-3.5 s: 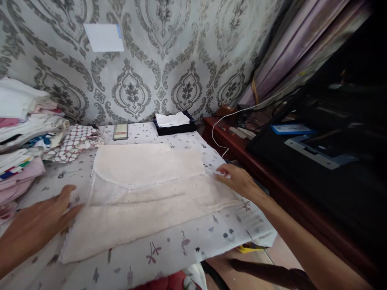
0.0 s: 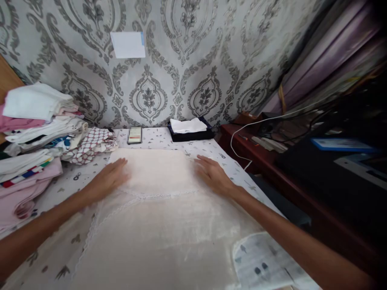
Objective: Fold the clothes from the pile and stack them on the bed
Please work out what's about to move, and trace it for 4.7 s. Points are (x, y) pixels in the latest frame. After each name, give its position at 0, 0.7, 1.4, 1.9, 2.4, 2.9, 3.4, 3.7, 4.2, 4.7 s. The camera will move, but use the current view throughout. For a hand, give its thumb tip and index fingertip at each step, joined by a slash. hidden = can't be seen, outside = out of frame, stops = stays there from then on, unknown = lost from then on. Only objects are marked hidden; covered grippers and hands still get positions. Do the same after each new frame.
cream lace-trimmed blouse: (166, 213) (165, 213) (159, 230) (154, 228) (158, 225) (157, 216) (161, 224) (163, 227) (166, 222) (160, 221)
left hand: (127, 177)/(127, 162) (130, 153)/(131, 151) (112, 192)/(118, 195) unknown
right hand: (196, 169)/(192, 161) (176, 154)/(177, 152) (190, 183)/(184, 186) (192, 183)/(185, 183) (208, 167)/(201, 164) (210, 159)/(208, 154) (190, 165)/(183, 165) (191, 166)/(184, 167) (165, 171)/(161, 160) (172, 172)/(172, 160)

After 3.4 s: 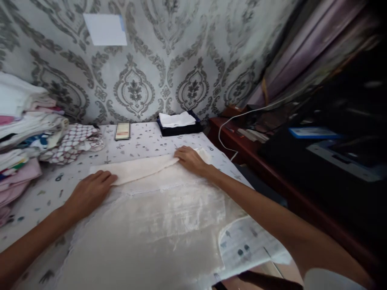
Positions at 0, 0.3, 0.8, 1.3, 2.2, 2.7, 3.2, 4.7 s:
cream lace-trimmed blouse: (151, 217) (152, 220) (154, 216) (149, 217) (147, 223) (150, 212) (154, 200) (149, 203)
left hand: (106, 183)/(114, 181) (96, 191)/(106, 188) (135, 176)/(133, 163) (108, 179)/(104, 164) outside (91, 235)/(100, 237) unknown
right hand: (179, 159)/(172, 158) (180, 159)/(173, 160) (154, 165)/(150, 155) (161, 166)/(161, 155) (214, 275)/(202, 259) (206, 225)/(208, 233) (201, 218)/(202, 224) (174, 251)/(170, 211)

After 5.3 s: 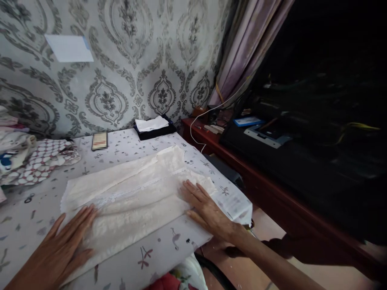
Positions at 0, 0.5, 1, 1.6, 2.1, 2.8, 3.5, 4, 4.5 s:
cream lace-trimmed blouse: (133, 201) (142, 200) (137, 203) (143, 196) (117, 208) (117, 209) (124, 207) (125, 205) (134, 199)
left hand: (93, 246)/(96, 214) (125, 194)/(119, 175) (158, 154)/(160, 152) (172, 141)/(176, 142) (137, 151)/(133, 154) (140, 159)/(141, 160) (145, 146)/(144, 144) (141, 163)/(143, 161) (146, 156)/(148, 153)
right hand: (186, 209)/(179, 189) (204, 184)/(205, 176) (205, 182)/(210, 187) (202, 175)/(205, 181) (156, 211)/(150, 215) (153, 202)/(154, 203) (165, 216)/(158, 197) (175, 202)/(184, 205) (177, 185)/(179, 185)

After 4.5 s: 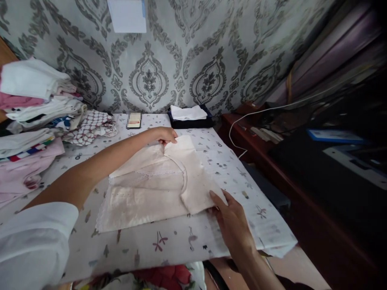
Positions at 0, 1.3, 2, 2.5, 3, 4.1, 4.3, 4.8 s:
cream lace-trimmed blouse: (157, 185) (110, 185) (114, 188) (122, 183) (116, 185) (154, 171) (158, 175) (152, 175)
left hand: (177, 146)/(178, 143) (124, 149)/(134, 145) (150, 167)/(157, 157) (151, 144)/(154, 136) (133, 168)/(141, 156) (129, 161)/(129, 154) (130, 162)/(126, 152) (141, 162)/(139, 150)
right hand: (209, 190)/(209, 189) (111, 229)/(94, 219) (123, 217)/(119, 196) (120, 236)/(115, 209) (87, 276)/(85, 236) (192, 151)/(196, 152) (186, 155)/(186, 148) (167, 161)/(171, 153)

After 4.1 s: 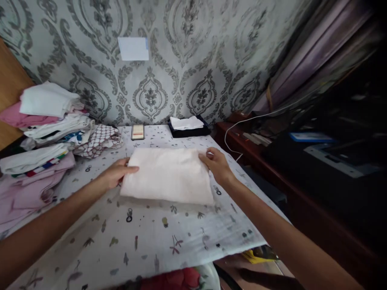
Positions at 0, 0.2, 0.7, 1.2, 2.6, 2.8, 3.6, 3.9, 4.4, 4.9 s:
cream lace-trimmed blouse: (168, 175) (170, 180) (163, 180) (166, 180) (192, 121) stops
pink printed T-shirt: (30, 189) (30, 189) (30, 189) (30, 189) (30, 189) (30, 189) (30, 189) (30, 189) (22, 186) (4, 151)
white garment with multicolored stripes: (35, 161) (35, 161) (35, 161) (35, 161) (35, 161) (35, 161) (35, 161) (35, 161) (35, 161) (59, 173)
left hand: (143, 168)/(140, 162) (141, 170)/(135, 161) (149, 169)/(146, 158) (144, 165)/(141, 161) (177, 118)/(175, 120) (176, 117)/(175, 119) (121, 155)/(125, 154) (78, 155)/(84, 153) (45, 179)/(42, 161) outside
right hand: (197, 156)/(201, 157) (191, 160)/(190, 154) (174, 167)/(176, 159) (195, 180)/(201, 179) (210, 120)/(212, 120) (202, 113)/(202, 110) (179, 127)/(177, 127) (161, 164)/(156, 164) (151, 181)/(147, 184) (151, 182)/(147, 185)

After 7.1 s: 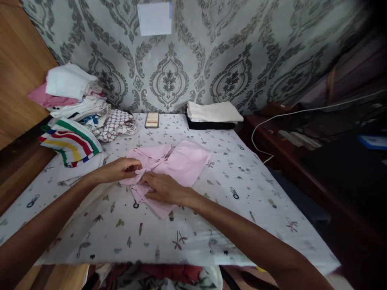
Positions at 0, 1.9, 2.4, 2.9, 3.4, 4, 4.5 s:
pink printed T-shirt: (172, 171) (172, 180) (173, 187) (171, 182) (169, 178) (178, 183) (183, 180)
right hand: (146, 194)/(140, 186) (252, 208)/(246, 207) (265, 224)/(259, 224) unknown

